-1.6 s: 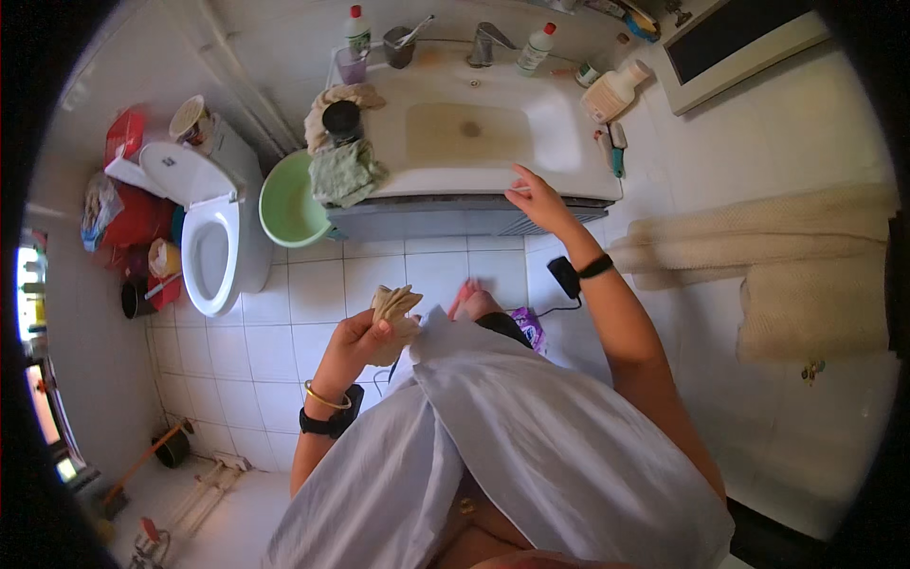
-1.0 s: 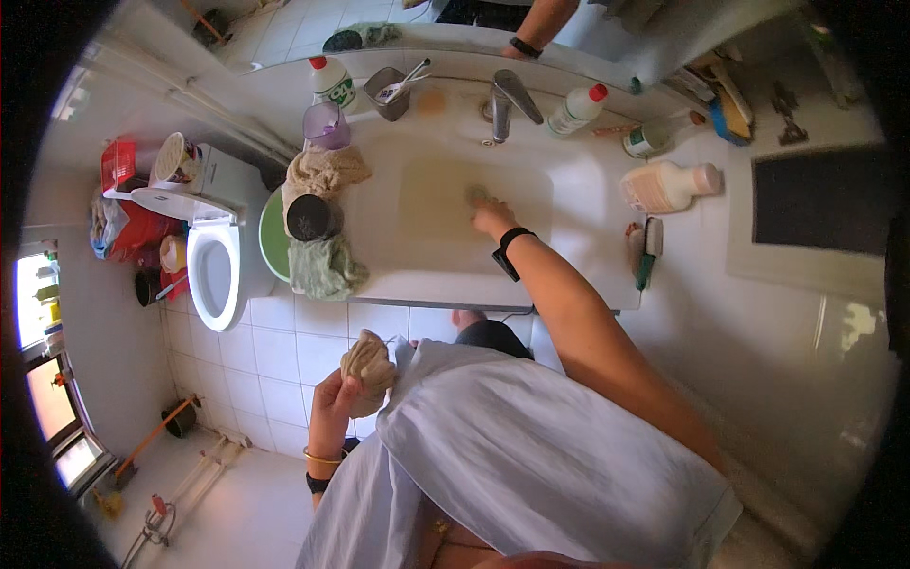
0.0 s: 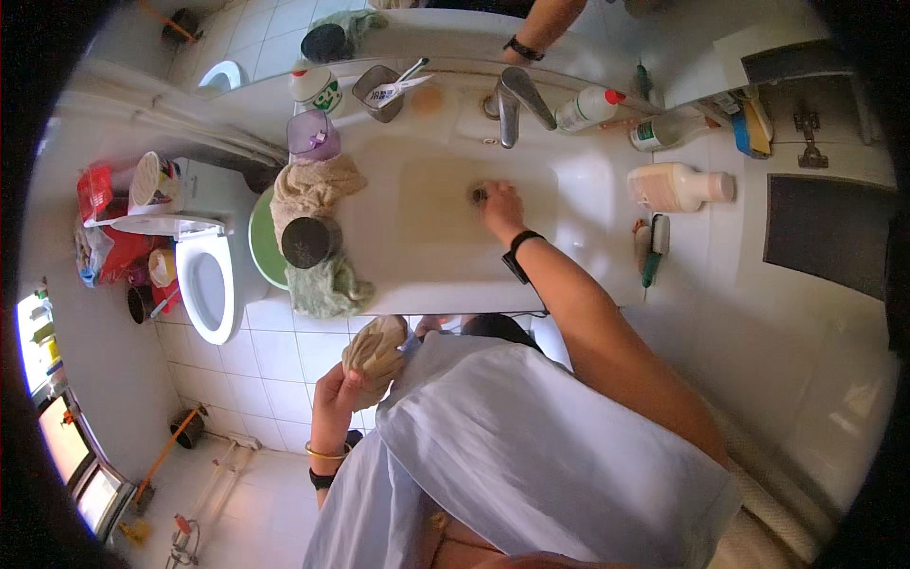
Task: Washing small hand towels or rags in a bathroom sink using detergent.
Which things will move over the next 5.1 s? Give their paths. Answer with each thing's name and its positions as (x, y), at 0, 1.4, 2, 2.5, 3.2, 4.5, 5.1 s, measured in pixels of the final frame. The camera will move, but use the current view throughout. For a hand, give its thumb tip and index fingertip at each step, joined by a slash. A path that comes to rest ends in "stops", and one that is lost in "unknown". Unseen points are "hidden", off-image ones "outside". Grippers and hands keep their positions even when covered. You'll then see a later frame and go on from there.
beige rag: (375, 358) (387, 353) (397, 352) (394, 355) (399, 346) stops
left hand: (357, 369)/(366, 383) (366, 365)/(377, 374) (377, 367)/(387, 372) (378, 372)/(387, 380) (380, 364)/(388, 374) stops
right hand: (484, 205)/(494, 186) (468, 255)/(466, 226) (415, 265)/(414, 235) (425, 198)/(447, 170) (417, 205)/(432, 174) (477, 181)/(502, 163) (505, 215)/(522, 190)

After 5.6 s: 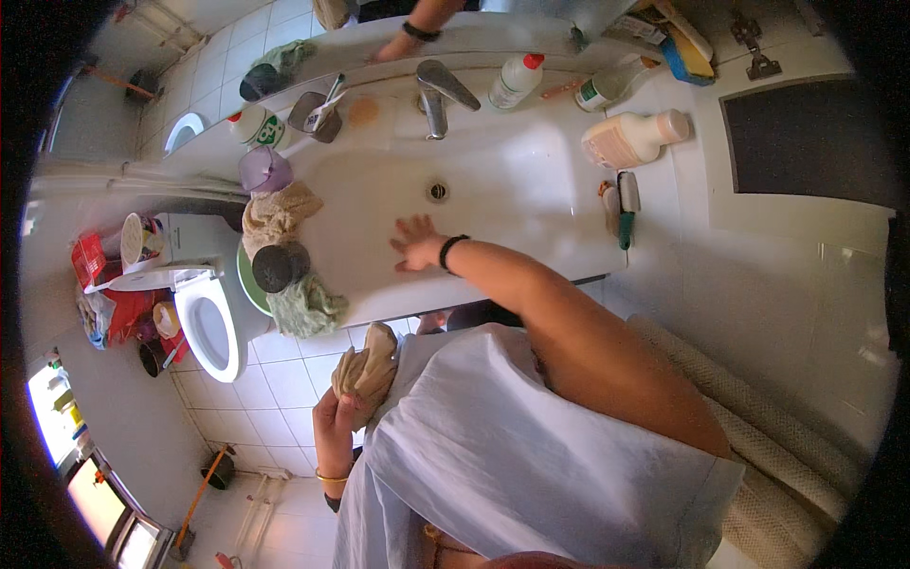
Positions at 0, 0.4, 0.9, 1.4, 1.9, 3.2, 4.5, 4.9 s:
beige rag: (365, 370) (360, 376) (359, 377) (361, 383) (356, 380) (419, 213) (368, 214) (371, 213)
left hand: (345, 392)/(358, 402) (341, 398)/(355, 406) (343, 401)/(357, 410) (344, 405)/(358, 413) (341, 400)/(354, 406) (376, 214)/(348, 185) (417, 151)/(432, 140) (411, 153)/(434, 139)
right hand: (396, 270)/(396, 237) (474, 231)/(481, 228) (460, 234)/(443, 216) (446, 228)/(433, 206) (451, 224)/(436, 205) (450, 172)/(445, 160) (431, 170)/(427, 160) (431, 157)/(424, 146)

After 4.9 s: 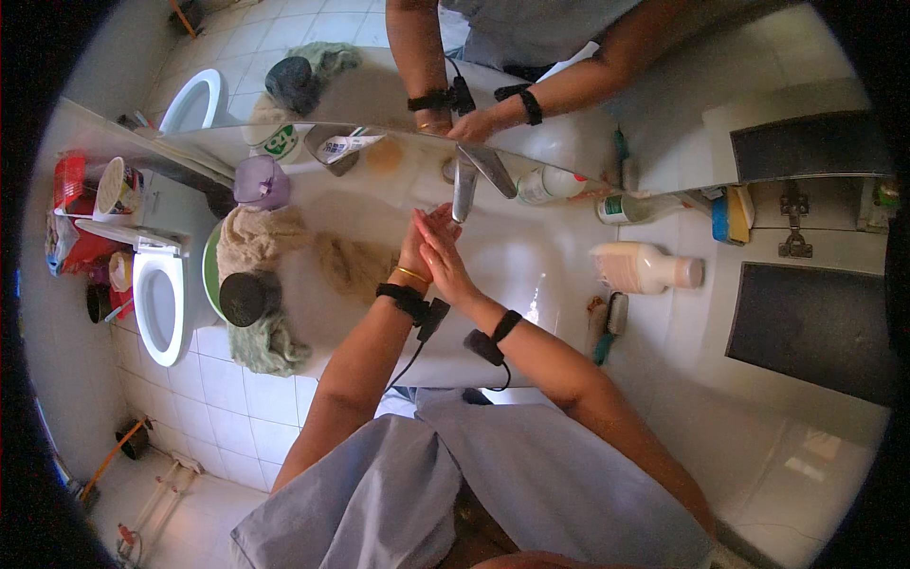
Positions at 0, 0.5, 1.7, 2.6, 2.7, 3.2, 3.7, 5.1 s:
beige rag: (358, 265) (361, 265) (364, 262) (375, 260) (374, 258) (366, 263) (377, 261) (373, 249)
left hand: (418, 213)/(445, 206) (425, 214)/(454, 207) (424, 216)/(450, 210) (392, 270)/(406, 280) (398, 267)/(413, 278) (407, 250)/(427, 244) (385, 285)/(399, 285) (370, 325)/(378, 304)
right hand: (437, 227)/(434, 212) (454, 230)/(453, 216) (524, 194)/(502, 201) (474, 250)/(491, 233) (453, 251)/(462, 237) (428, 243)/(434, 228) (470, 245)/(487, 234) (467, 413)/(478, 413)

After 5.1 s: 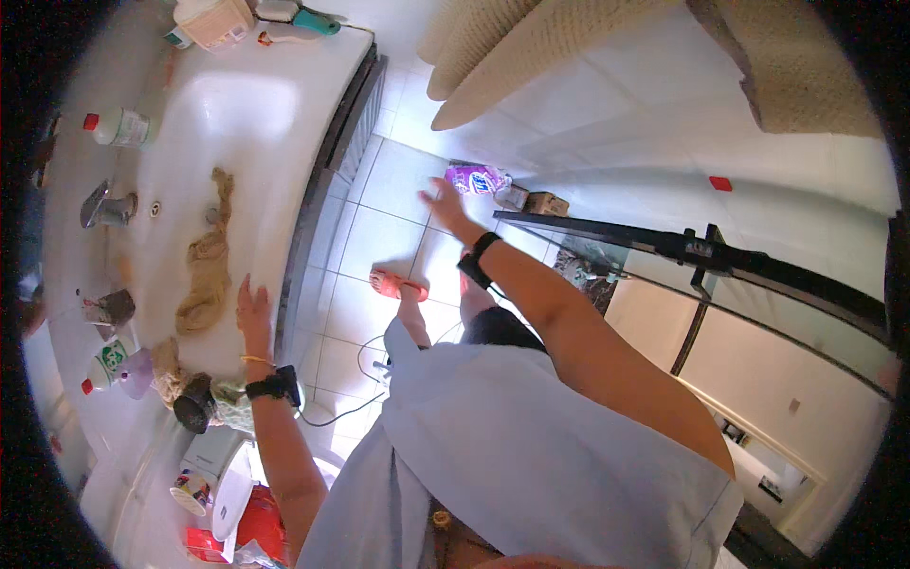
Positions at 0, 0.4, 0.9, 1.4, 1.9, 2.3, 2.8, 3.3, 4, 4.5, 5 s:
purple detergent pouch: (476, 179) (476, 179) (479, 181) (467, 184) (448, 209) (350, 233) (266, 224) (258, 228) (255, 231) (259, 222) (261, 223)
left hand: (261, 290)/(247, 276) (236, 316)/(231, 305) (249, 327)/(225, 304) (235, 330)/(211, 313) (254, 301)/(234, 287) (246, 261)/(210, 224) (174, 270)/(172, 249) (167, 274)/(158, 246) (165, 265)/(153, 247) (162, 258)/(165, 251) (182, 251)/(173, 243)
right hand: (416, 195)/(431, 179) (486, 207)/(499, 199) (504, 199)/(501, 184) (487, 189)/(489, 185) (454, 204)/(465, 202) (338, 248)/(373, 202) (220, 246)/(231, 206) (211, 243)/(224, 202) (210, 244)/(222, 202) (215, 234)/(229, 197) (271, 200)/(248, 172)

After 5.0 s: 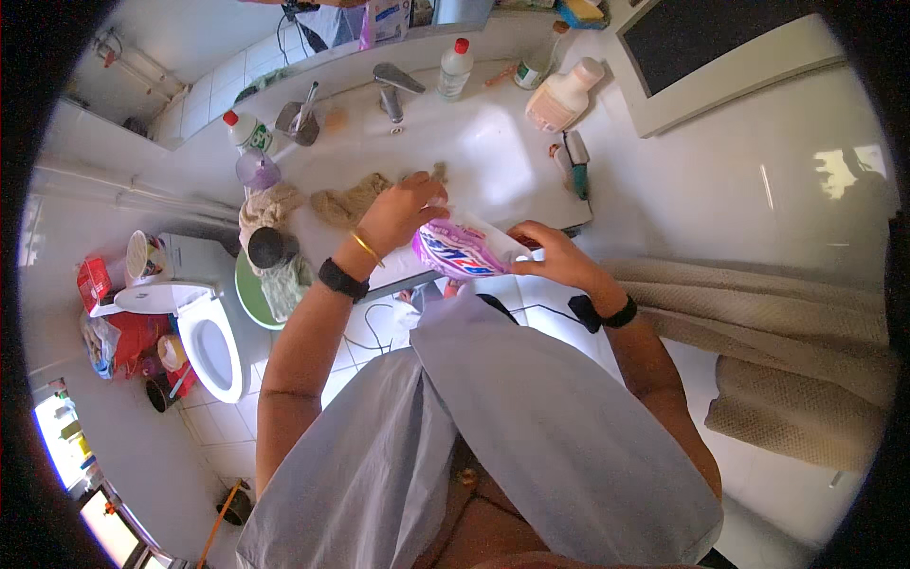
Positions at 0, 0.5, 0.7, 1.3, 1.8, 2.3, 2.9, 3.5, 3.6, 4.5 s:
purple detergent pouch: (464, 246) (462, 241) (457, 238) (493, 214) (509, 211) (516, 209) (523, 208) (521, 201) (522, 201) (496, 215)
left hand: (442, 214)/(439, 200) (446, 205)/(441, 195) (426, 197)/(427, 178) (463, 215)/(469, 211) (481, 206)/(481, 227) (487, 203)/(491, 227) (494, 203)/(500, 230) (494, 197)/(496, 221) (495, 197)/(495, 218) (466, 143)/(473, 142)
right hand: (510, 264)/(509, 234) (489, 259)/(496, 227) (489, 240)/(489, 232) (506, 202)/(512, 191) (530, 190)/(524, 178) (534, 187)/(532, 182) (542, 177)/(540, 175) (538, 178)/(540, 173) (542, 183)/(545, 176) (526, 229)/(526, 219)

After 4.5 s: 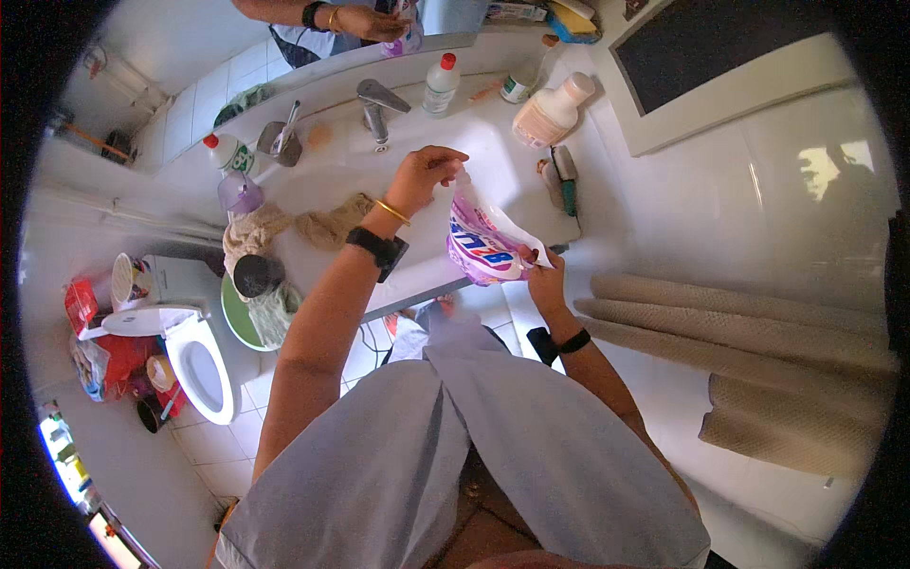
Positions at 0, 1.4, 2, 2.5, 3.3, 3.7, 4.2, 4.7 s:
purple detergent pouch: (488, 239) (487, 241) (488, 239) (489, 237) (486, 244) (485, 249) (482, 255) (481, 259)
left hand: (456, 166)/(463, 163) (457, 170)/(459, 154) (468, 167)/(467, 151) (462, 163)/(452, 162) (458, 173)/(449, 176) (476, 185)/(469, 183) (476, 198)/(455, 196) (476, 210)/(457, 204)
right hand: (519, 252)/(518, 241) (521, 245)/(518, 239) (528, 251)/(525, 246) (525, 248)/(527, 244) (517, 279)/(522, 236) (468, 211)/(482, 195) (474, 220)/(483, 219) (474, 223)/(480, 221)

